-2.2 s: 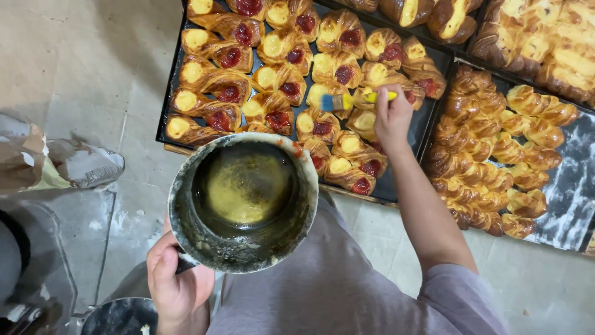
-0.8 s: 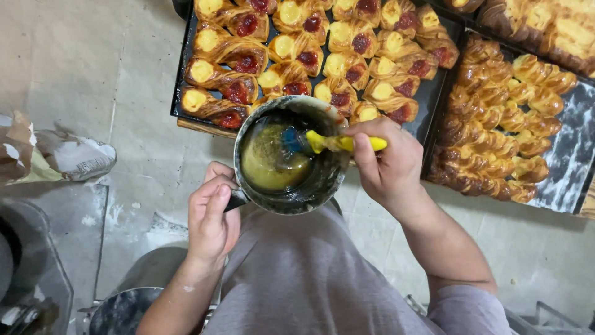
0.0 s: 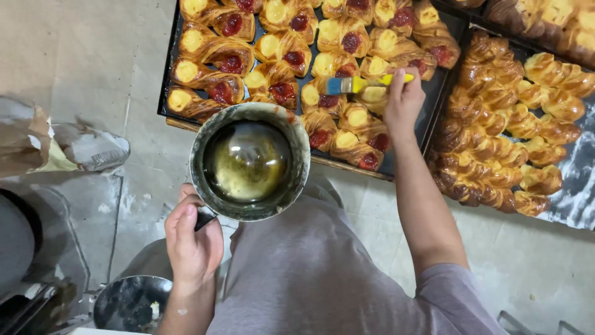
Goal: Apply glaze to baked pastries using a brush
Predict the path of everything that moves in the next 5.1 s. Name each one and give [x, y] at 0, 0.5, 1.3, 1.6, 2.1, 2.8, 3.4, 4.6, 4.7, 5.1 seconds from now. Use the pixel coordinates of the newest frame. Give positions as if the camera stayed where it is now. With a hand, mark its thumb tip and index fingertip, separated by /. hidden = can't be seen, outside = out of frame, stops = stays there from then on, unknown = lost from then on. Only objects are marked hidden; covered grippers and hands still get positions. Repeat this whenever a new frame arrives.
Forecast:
metal glaze pot with black handle: [249, 162] [262, 170] [268, 181] [276, 184] [299, 196] [266, 209] [214, 222] [209, 228] [212, 229] [243, 216]
yellow brush with blue bristles: [368, 83] [380, 93] [372, 112] [401, 122] [344, 186] [358, 126] [358, 134] [355, 139] [360, 152] [382, 191]
left hand: [191, 206]/[210, 217] [208, 218]/[228, 217] [216, 229]/[236, 229] [226, 231]/[242, 237] [252, 240]/[265, 244] [219, 256]/[235, 260] [160, 271]/[176, 277] [149, 274]/[166, 282] [152, 272]/[169, 280] [185, 249]/[198, 257]
right hand: [400, 72]/[390, 77] [409, 80]/[402, 87] [397, 99]/[392, 103] [450, 115]/[434, 117] [364, 175]/[353, 168] [400, 116]/[388, 117] [391, 130]/[383, 131] [384, 140]/[378, 140] [391, 149]/[385, 153] [426, 200]/[413, 194]

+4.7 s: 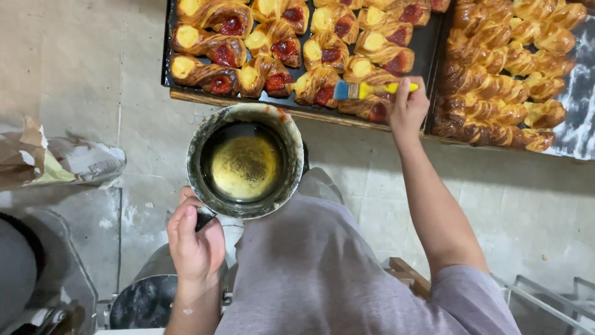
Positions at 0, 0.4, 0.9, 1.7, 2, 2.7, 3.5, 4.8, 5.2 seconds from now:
metal glaze pot with black handle: [245, 161] [275, 147] [347, 123] [375, 110] [371, 112] [370, 108] [381, 86] [344, 13] [342, 8]
yellow brush with blue bristles: [375, 89] [409, 109] [407, 102] outside outside outside [502, 28] outside outside
left hand: [192, 207]/[208, 218] [221, 183]/[235, 194] [302, 157]/[311, 167] [347, 156]/[359, 159] [345, 159]/[358, 165] [343, 156]/[355, 156] [348, 124]/[355, 138] [296, 28]/[299, 47] [292, 21]/[297, 36]
right hand: [408, 77]/[401, 86] [457, 105]/[441, 106] [423, 89]/[414, 88] outside outside outside outside/[551, 4] outside outside

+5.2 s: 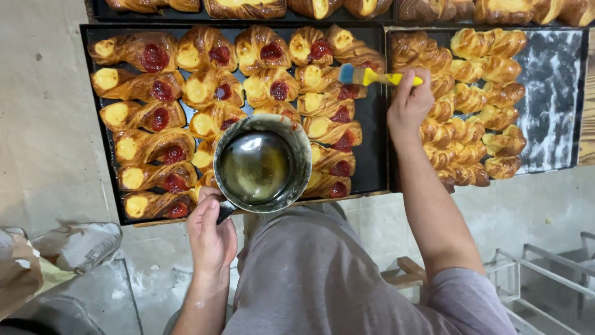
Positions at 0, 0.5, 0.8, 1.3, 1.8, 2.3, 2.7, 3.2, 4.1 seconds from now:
metal glaze pot with black handle: [263, 164] [261, 164] [268, 166] [283, 170] [299, 182] [314, 163] [321, 148] [315, 156] [297, 160]
yellow brush with blue bristles: [379, 78] [336, 101] [347, 79] [373, 115] [404, 100] [366, 147] [385, 120] [407, 44] [376, 13]
left hand: [215, 201]/[225, 208] [215, 203]/[225, 215] [220, 206]/[229, 219] [237, 210]/[245, 223] [257, 221]/[266, 233] [276, 197]/[285, 207] [282, 182]/[293, 192] [278, 193]/[284, 203] [258, 205]/[266, 217]
right hand: [408, 71]/[399, 73] [344, 107]/[345, 104] [353, 89]/[358, 86] [383, 126]/[388, 124] [435, 104]/[427, 99] [395, 131]/[381, 131] [434, 92]/[414, 96] [437, 23]/[427, 33] outside/[404, 1]

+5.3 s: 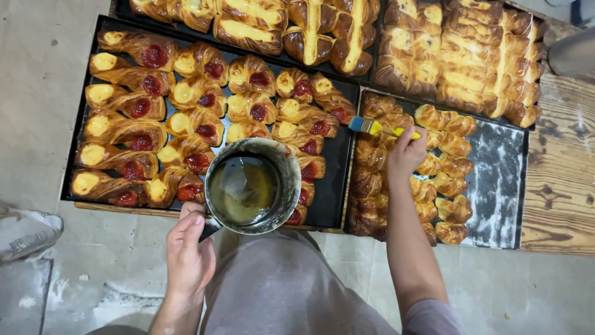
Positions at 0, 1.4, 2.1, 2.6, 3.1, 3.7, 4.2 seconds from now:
metal glaze pot with black handle: [252, 186] [249, 190] [224, 191] [221, 190] [232, 190] [251, 190] [232, 196]
yellow brush with blue bristles: [384, 129] [354, 133] [307, 130] [340, 133] [362, 156] [285, 187] [321, 152]
left hand: [201, 218]/[207, 230] [201, 221]/[208, 235] [173, 224]/[179, 237] [168, 223]/[175, 236] [181, 221]/[189, 234] [203, 218]/[207, 232] [182, 233]/[187, 244]
right hand: [413, 129]/[405, 133] [393, 128]/[382, 128] [335, 122]/[330, 125] [365, 125]/[360, 131] [398, 155]/[388, 156] [303, 175]/[298, 174] [355, 143]/[345, 145]

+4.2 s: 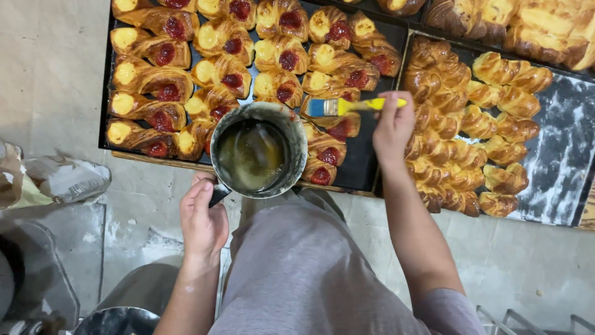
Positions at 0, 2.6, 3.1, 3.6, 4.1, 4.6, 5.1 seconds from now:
metal glaze pot with black handle: [258, 151] [110, 266] [96, 261] [169, 224] [264, 212] [262, 199] [244, 183]
yellow brush with blue bristles: [356, 106] hidden hidden hidden [311, 239] [295, 213] [352, 157]
left hand: [209, 185]/[214, 196] [94, 278]/[114, 282] [77, 269]/[100, 272] [140, 232]/[149, 242] [218, 221]/[216, 236] [216, 225]/[221, 238] [194, 207]/[198, 221]

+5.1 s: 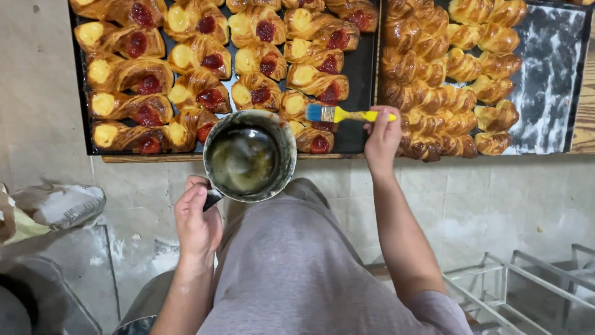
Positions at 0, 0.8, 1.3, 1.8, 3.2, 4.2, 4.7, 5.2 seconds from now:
metal glaze pot with black handle: [250, 156] [223, 140] [227, 138] [240, 138] [233, 143] [226, 146] [230, 150] [247, 150]
yellow brush with blue bristles: [350, 114] [335, 107] [334, 95] [370, 115] [346, 130] [314, 127] [363, 138] [332, 143]
left hand: [206, 187]/[212, 201] [170, 173]/[181, 187] [176, 172]/[187, 185] [188, 168]/[198, 180] [190, 179]/[197, 191] [181, 182]/[189, 197] [184, 186]/[193, 200] [199, 183]/[207, 196]
right hand: [391, 110]/[376, 109] [368, 102]/[356, 103] [365, 84]/[353, 87] [406, 111]/[393, 111] [387, 121]/[373, 123] [346, 120]/[336, 120] [400, 136]/[388, 136] [371, 134]/[358, 136]

